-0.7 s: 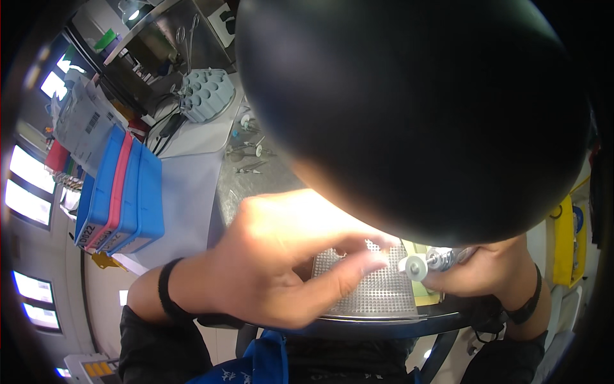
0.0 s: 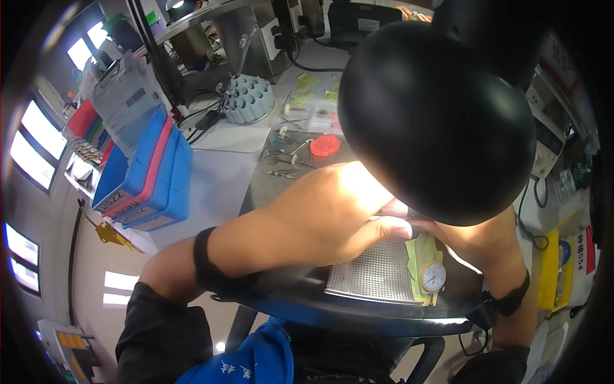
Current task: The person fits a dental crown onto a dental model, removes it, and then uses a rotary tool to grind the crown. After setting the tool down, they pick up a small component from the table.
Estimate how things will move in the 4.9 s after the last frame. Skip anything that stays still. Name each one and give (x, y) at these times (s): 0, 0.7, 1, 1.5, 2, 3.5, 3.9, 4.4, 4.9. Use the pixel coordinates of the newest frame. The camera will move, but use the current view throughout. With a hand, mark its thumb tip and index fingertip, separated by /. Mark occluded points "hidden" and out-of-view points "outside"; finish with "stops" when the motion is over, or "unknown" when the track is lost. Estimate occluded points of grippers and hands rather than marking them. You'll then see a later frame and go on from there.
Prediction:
thin metal bur: hidden hidden (281, 175) (281, 175) hidden (286, 171) (265, 167) stops
left hand: (396, 236)/(396, 209) (315, 136)/(315, 131) (284, 148)/(278, 140) (279, 145)/(281, 136) (280, 169)/(279, 165) (272, 171)/(276, 165) (252, 138)/(253, 129) (259, 143)/(263, 130) (257, 153)/(256, 146)
right hand: (426, 216)/(422, 195) (433, 191)/(432, 163) (431, 185)/(430, 157) (433, 193)/(433, 165) (435, 196)/(435, 168) (429, 173)/(432, 146) (419, 142)/(422, 116) (419, 177)/(425, 148) (430, 195)/(436, 165)

